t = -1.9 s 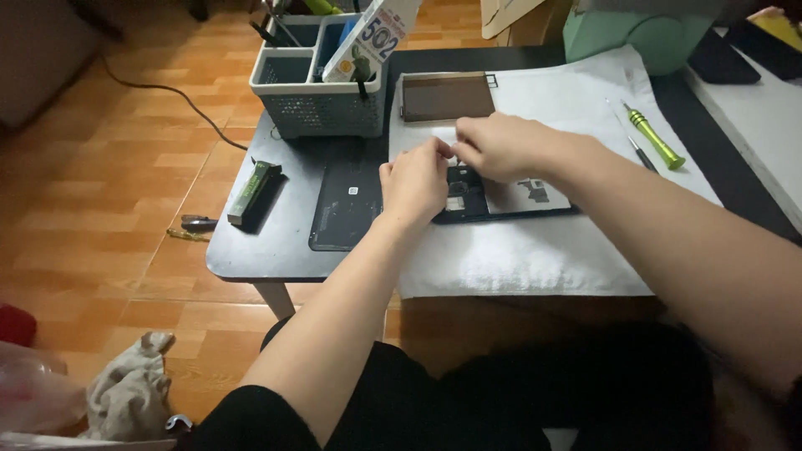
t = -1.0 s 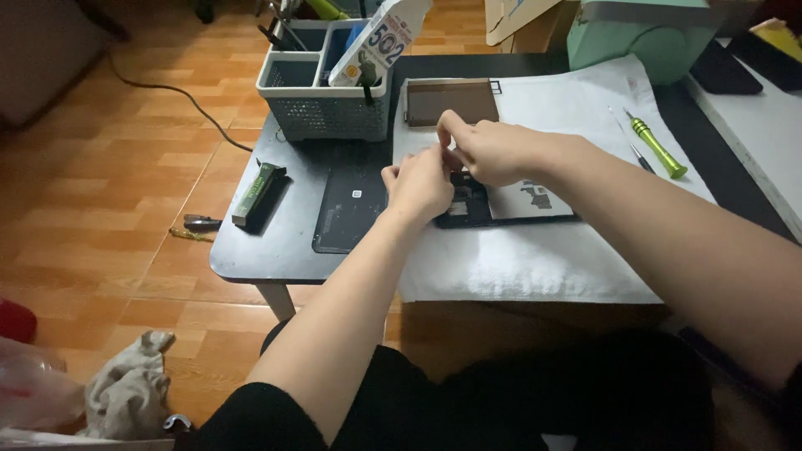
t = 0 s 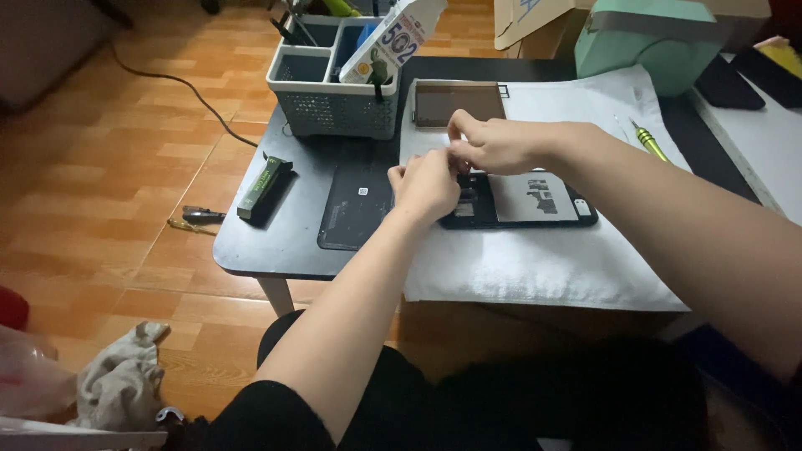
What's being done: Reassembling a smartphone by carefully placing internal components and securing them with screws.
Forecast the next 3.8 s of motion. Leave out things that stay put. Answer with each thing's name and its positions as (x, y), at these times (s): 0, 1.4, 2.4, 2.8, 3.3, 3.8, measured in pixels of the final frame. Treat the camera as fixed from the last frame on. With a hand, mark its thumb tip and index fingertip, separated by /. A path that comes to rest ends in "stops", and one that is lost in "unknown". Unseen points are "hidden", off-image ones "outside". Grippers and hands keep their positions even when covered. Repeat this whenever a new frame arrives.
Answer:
small metal screwdriver: hidden (463, 154) hidden hidden (493, 144) (516, 171)
left hand: (446, 177)/(457, 178) (451, 178)/(461, 173) (448, 180)/(458, 172) (450, 183)/(458, 172) (460, 173)/(467, 172) (462, 171)/(458, 173)
right hand: (455, 142)/(454, 141) (462, 155)/(456, 139) (458, 157)/(455, 135) (466, 159)/(456, 138) (479, 155)/(488, 149) (504, 173)/(505, 171)

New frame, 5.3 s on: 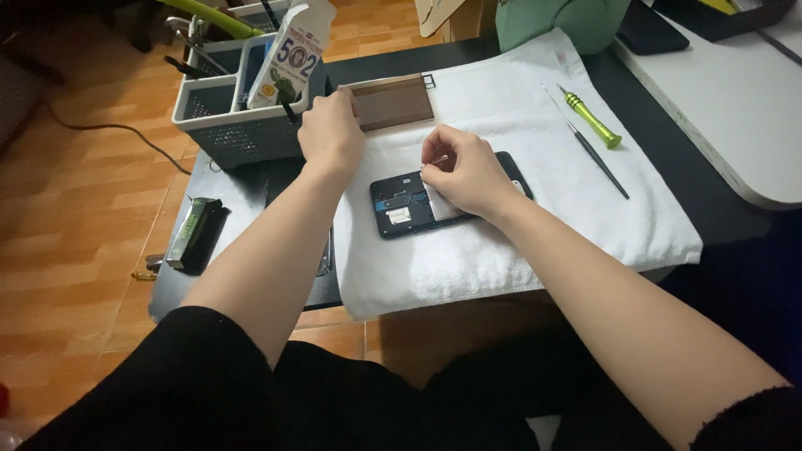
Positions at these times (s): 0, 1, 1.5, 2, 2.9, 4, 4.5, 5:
opened black smartphone: (439, 200) (439, 200) (439, 200) (439, 200) (428, 206) stops
small metal screwdriver: (439, 160) (439, 161) (438, 157) (426, 151) (410, 154) hidden hidden hidden
left hand: (351, 121)/(352, 117) (352, 122)/(352, 119) (356, 127)/(356, 120) (383, 175)/(398, 156) (379, 183)/(399, 158) stops
right hand: (423, 172)/(424, 164) (423, 172)/(422, 165) (423, 172)/(421, 162) (416, 150)/(423, 162) (397, 158)/(416, 174) (386, 165)/(397, 175) (394, 163)/(421, 177) (403, 171)/(404, 162)

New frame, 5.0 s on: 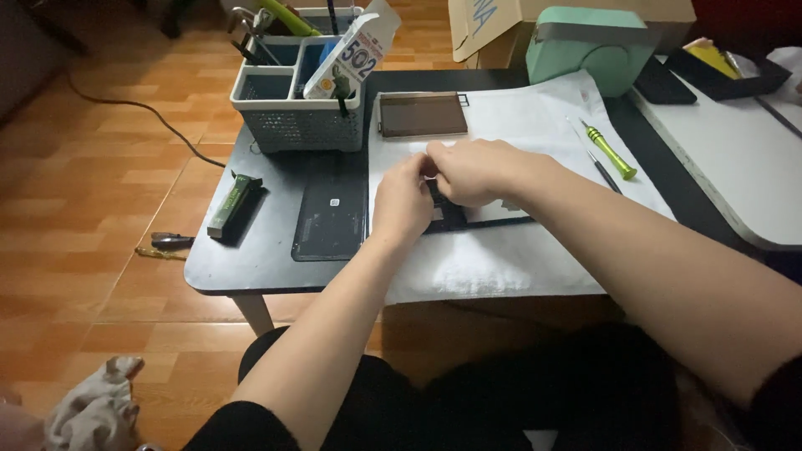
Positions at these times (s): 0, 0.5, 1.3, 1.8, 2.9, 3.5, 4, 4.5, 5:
opened black smartphone: (461, 210) (463, 211) (477, 203) (476, 203) (477, 205) (475, 205) (480, 203) (485, 188) (474, 182)
left hand: (420, 183)/(439, 167) (419, 181)/(431, 177) (413, 187)/(431, 182) (414, 187)/(433, 185) (413, 187)/(426, 181) (414, 186)/(425, 181) (427, 205)/(422, 171) (427, 192)/(440, 160) (417, 190)/(437, 178)
right hand: (442, 175)/(441, 168) (434, 168)/(436, 168) (445, 165)/(436, 159) (438, 167)/(431, 154) (439, 162)/(435, 165) (433, 164)/(429, 162) (463, 163)/(444, 163) (494, 185)/(491, 166) (512, 188)/(493, 182)

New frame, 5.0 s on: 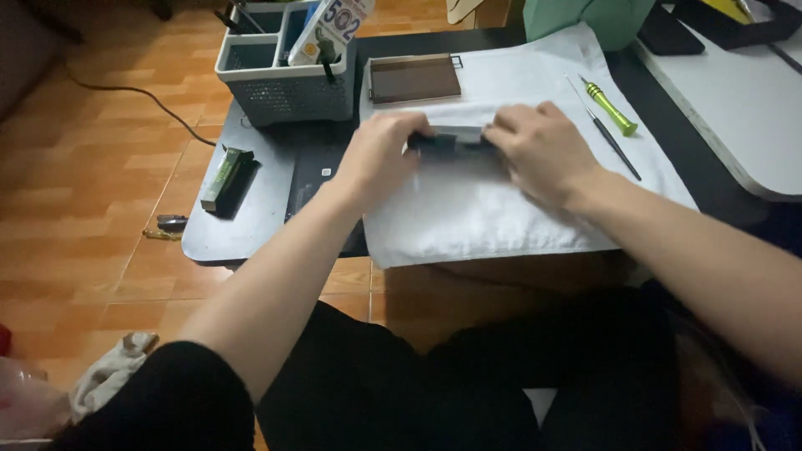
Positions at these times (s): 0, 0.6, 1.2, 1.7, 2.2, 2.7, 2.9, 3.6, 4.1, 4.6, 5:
opened black smartphone: (466, 142) (511, 84) (556, 150) (501, 159) (468, 169) (458, 173) stops
small metal screwdriver: hidden (546, 68) hidden hidden hidden (453, 114) (450, 118) (453, 117) (457, 114) (461, 114) (461, 108)
left hand: (409, 153)/(429, 139) (445, 159)/(440, 150) (457, 150)/(446, 154) (400, 107)/(397, 104) (375, 86)/(380, 83) (385, 100)/(388, 76) (384, 96)/(389, 78) (380, 90)/(385, 79) (383, 93)/(387, 84) (412, 141)/(412, 132) (416, 147)/(413, 122)
right hand: (506, 146)/(487, 141) (539, 102)/(543, 87) (552, 125)/(601, 134) (494, 133)/(501, 143) (456, 133)/(469, 144) (447, 118)/(439, 123) (441, 122)/(434, 126) (445, 114)/(439, 128) (447, 111)/(441, 126) (448, 112)/(447, 125) (455, 106)/(445, 121)

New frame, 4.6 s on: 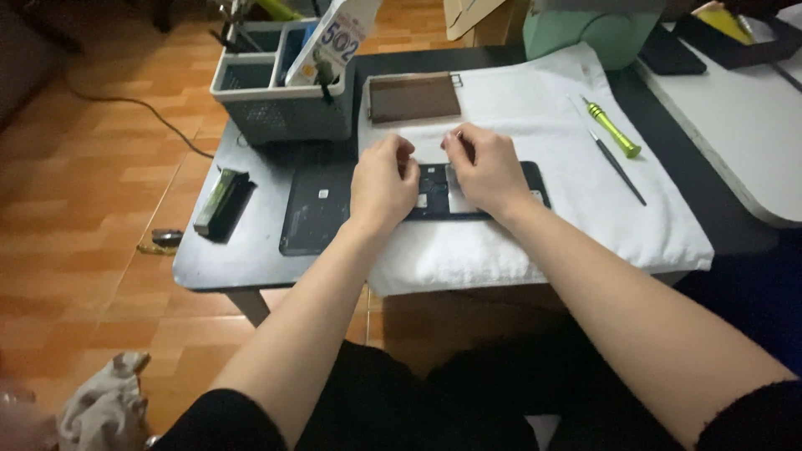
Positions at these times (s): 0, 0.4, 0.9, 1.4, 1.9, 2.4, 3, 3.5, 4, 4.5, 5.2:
small metal screwdriver: (460, 138) (460, 132) (453, 153) (448, 157) (422, 160) (412, 157) (421, 150) (445, 174) hidden hidden hidden
left hand: (410, 165)/(410, 155) (414, 171)/(411, 146) (409, 170)/(417, 155) (383, 164)/(404, 145) (376, 159)/(397, 143) (360, 156)/(380, 137) (371, 176)/(391, 156) (397, 181)/(407, 161) (401, 188)/(407, 169) (402, 191)/(405, 173) (402, 193)/(403, 175)
right hand: (447, 136)/(446, 149) (454, 130)/(443, 144) (449, 134)/(449, 156) (428, 150)/(448, 169) (407, 149)/(426, 167) (392, 155)/(416, 172) (405, 145)/(425, 169) (422, 180)/(447, 205) (420, 168)/(448, 196) (417, 169)/(450, 194) (424, 172)/(451, 199)

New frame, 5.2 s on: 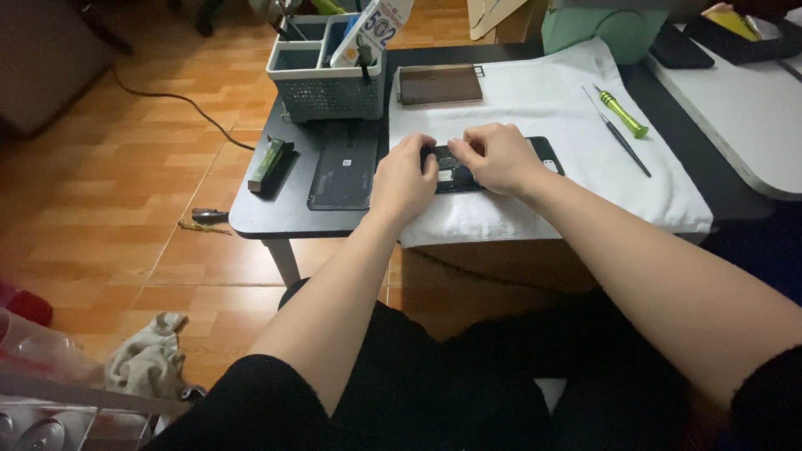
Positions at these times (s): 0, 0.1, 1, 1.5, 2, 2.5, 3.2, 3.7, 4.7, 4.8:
opened black smartphone: (474, 172) (474, 172) (460, 176) (459, 174) (456, 176) (461, 178) (459, 176) (460, 176) (453, 178) (454, 180)
right hand: (450, 140)/(473, 166) (452, 140)/(474, 167) (447, 144)/(468, 166) (446, 144)/(462, 163) (450, 146)/(464, 164) (444, 148)/(467, 172) (445, 152)/(461, 165) (448, 150)/(469, 168) (451, 158)/(446, 158) (455, 160)/(446, 154)

